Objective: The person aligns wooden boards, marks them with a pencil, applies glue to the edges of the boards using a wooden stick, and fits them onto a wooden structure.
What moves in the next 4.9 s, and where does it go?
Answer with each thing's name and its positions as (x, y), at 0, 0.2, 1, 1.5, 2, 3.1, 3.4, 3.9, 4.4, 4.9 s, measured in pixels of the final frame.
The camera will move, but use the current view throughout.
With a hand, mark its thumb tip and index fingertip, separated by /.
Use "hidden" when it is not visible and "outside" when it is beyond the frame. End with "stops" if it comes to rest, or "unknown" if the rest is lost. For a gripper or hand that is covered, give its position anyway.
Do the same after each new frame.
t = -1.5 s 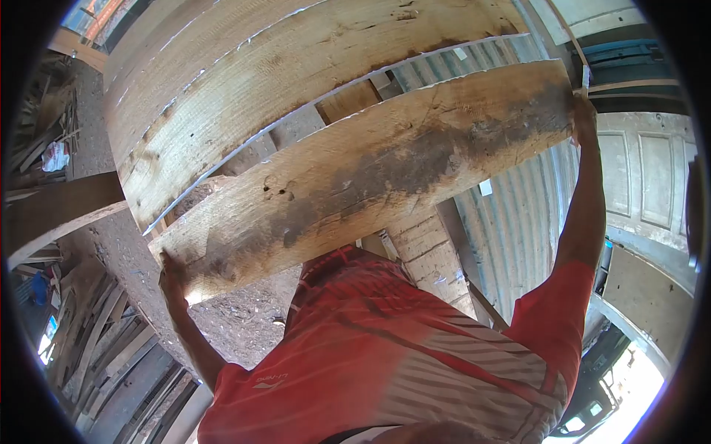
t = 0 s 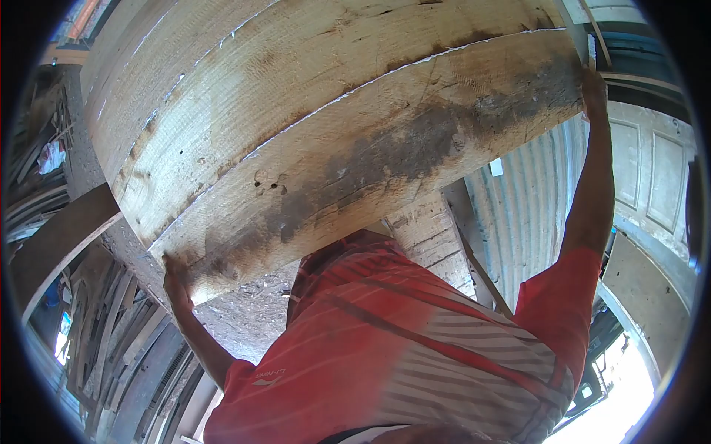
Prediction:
long wooden plank with dark stain: (372, 155) (379, 147) (376, 151) (378, 155) (379, 156) (293, 165) stops
thin wooden glue stick: (591, 61) hidden hidden hidden hidden (536, 134) (476, 180) (477, 162) (479, 161) (509, 241)
left hand: (164, 260)/(169, 253) (168, 260)/(170, 253) (154, 255)/(151, 249) (154, 256)/(152, 249) (154, 256)/(153, 249) (159, 254)/(134, 262) (304, 272)/(276, 233) (298, 261)/(280, 227) (304, 260)/(286, 229) (331, 322)/(306, 304)
right hand: (583, 65)/(582, 73) (575, 70)/(576, 66) (568, 32)/(569, 22) (564, 29)/(568, 30) (567, 33)/(569, 24) (518, 134)/(531, 109) (473, 181)/(481, 162) (475, 171)/(485, 153) (480, 175)/(492, 157) (495, 260)/(495, 241)

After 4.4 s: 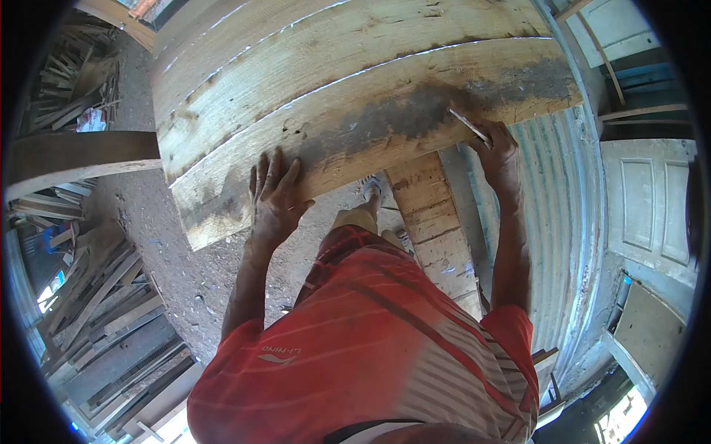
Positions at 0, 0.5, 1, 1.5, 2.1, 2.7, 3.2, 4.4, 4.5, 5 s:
short wooden board with dark streak: hidden (183, 189) (183, 189) (183, 189) (183, 189) (183, 189) (183, 189) (191, 225) (183, 224) (148, 269)
thin wooden glue stick: (470, 127) (496, 175) (422, 293) (281, 312) (256, 322) (241, 317) hidden (245, 318) (242, 316) (205, 288)
left hand: (308, 204)/(299, 160) (320, 287)/(298, 256) (282, 298)/(276, 293) (217, 261)/(218, 256) (218, 327)/(217, 323) (187, 295)/(189, 292) (192, 243)/(198, 246) (197, 226)/(199, 224) (184, 228)/(188, 225) (159, 283)/(162, 282)
right hand: (473, 141)/(480, 122) (487, 201)/(485, 185) (391, 289)/(394, 284) (272, 319)/(274, 317) (251, 329)/(259, 323) (237, 322)/(245, 323) (236, 355)/(240, 360) (238, 324)/(245, 329) (235, 321)/(242, 326) (201, 293)/(205, 289)

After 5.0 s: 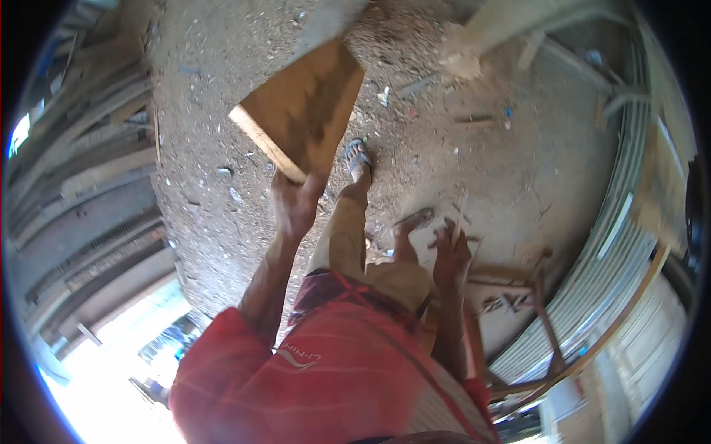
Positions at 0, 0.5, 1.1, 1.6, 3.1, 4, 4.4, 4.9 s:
short wooden board with dark streak: (308, 105) (483, 326) (477, 296) (581, 367) (609, 313) (612, 320) (616, 328) (627, 295)
thin wooden glue stick: (458, 228) (506, 310) (491, 300) (548, 418) (659, 321) (603, 356) (610, 361) (600, 418)
left hand: (321, 164)/(316, 158) (439, 338)/(429, 334) (417, 431)/(432, 400) (407, 343)/(417, 310) (635, 276)/(622, 245) (615, 298)/(609, 278) (595, 347)/(617, 342) (608, 352)/(623, 338)
right hand: (440, 233)/(442, 224) (497, 308)/(493, 302) (493, 297)/(486, 277) (556, 417)/(563, 398) (641, 342)/(648, 326) (608, 346)/(603, 343) (611, 355)/(607, 352) (591, 421)/(595, 418)

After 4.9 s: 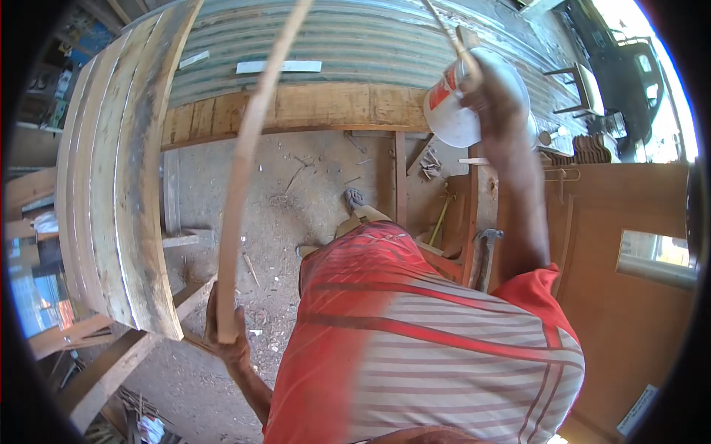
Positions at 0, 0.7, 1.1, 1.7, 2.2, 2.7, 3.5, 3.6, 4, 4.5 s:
short wooden board with dark streak: (247, 144) (238, 161) (234, 166) (233, 170) (245, 175) (297, 185) (314, 167) stops
thin wooden glue stick: (453, 39) hidden hidden hidden (542, 97) (532, 102) (394, 91) (400, 91) (396, 98) (392, 91)
left hand: (240, 312)/(217, 296) (256, 318)/(243, 313) (253, 316)/(241, 312) (246, 319)/(227, 310) (251, 329)/(233, 316) (270, 320)/(250, 297) (267, 301)/(249, 273) (267, 301)/(250, 272) (265, 299)/(247, 272) (262, 299)/(244, 270)
right hand: (464, 90)/(460, 62) (483, 97)/(486, 99) (479, 102)/(494, 108) (541, 104)/(539, 116) (545, 113)/(539, 113) (526, 112)/(531, 110) (416, 106)/(414, 116) (423, 100)/(420, 106) (422, 118)/(402, 94) (421, 101)/(404, 82)

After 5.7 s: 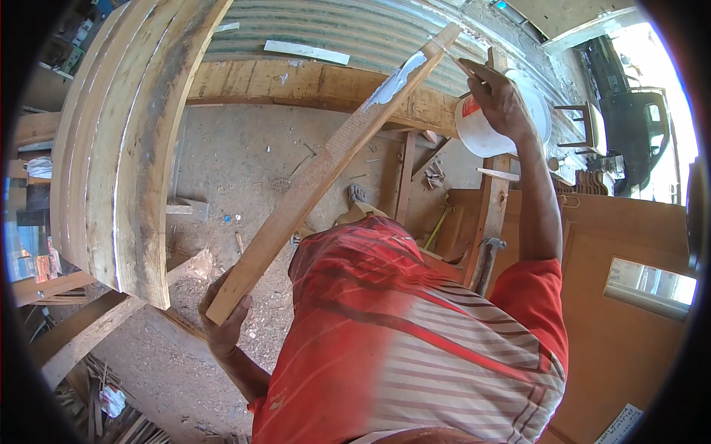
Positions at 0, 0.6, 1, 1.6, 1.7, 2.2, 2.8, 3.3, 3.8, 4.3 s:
short wooden board with dark streak: (339, 153) (340, 153) (339, 156) (336, 154) (337, 154) (338, 150) (314, 162) (313, 160) (310, 155) (310, 154)
thin wooden glue stick: (458, 62) (461, 62) (460, 69) (443, 82) (450, 68) (416, 108) (457, 68) (449, 74) (460, 62) (465, 48)
left hand: (247, 298)/(229, 274) (246, 303)/(225, 278) (241, 304)/(220, 280) (239, 305)/(218, 282) (239, 306)/(219, 281) (236, 304)/(212, 279) (206, 315)/(188, 295) (202, 310)/(183, 291) (200, 306)/(182, 288) (195, 306)/(177, 287)
right hand: (475, 82)/(464, 62) (481, 90)/(474, 73) (481, 92)/(468, 70) (464, 110)/(453, 88) (470, 93)/(460, 76) (455, 128)/(436, 106) (477, 93)/(466, 71) (467, 95)/(455, 73) (480, 80)/(466, 60) (482, 73)/(466, 44)

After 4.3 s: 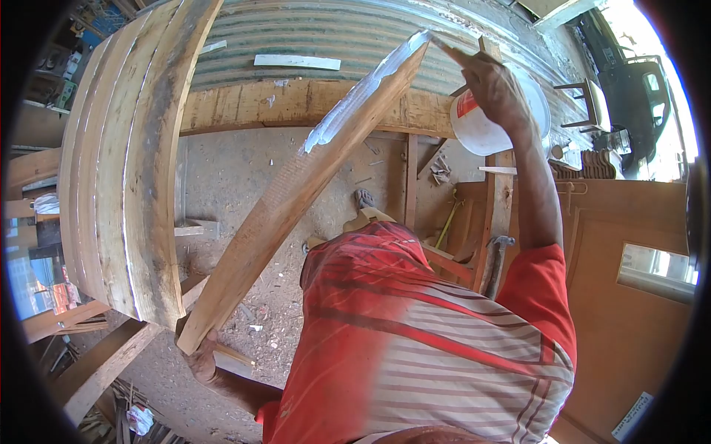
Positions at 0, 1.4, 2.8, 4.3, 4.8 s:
short wooden board with dark streak: (306, 175) (305, 178) (293, 202) (295, 197) (304, 192)
thin wooden glue stick: (448, 49) (390, 99) (317, 203) (304, 200) (367, 86)
left hand: (211, 332)/(192, 317) (218, 334)/(201, 318) (220, 337)/(200, 315) (258, 288)/(244, 266) (268, 290)/(251, 267)
right hand: (469, 73)/(448, 45) (434, 110)/(411, 91) (372, 206)/(339, 189) (360, 215)/(325, 195) (393, 116)/(369, 91)

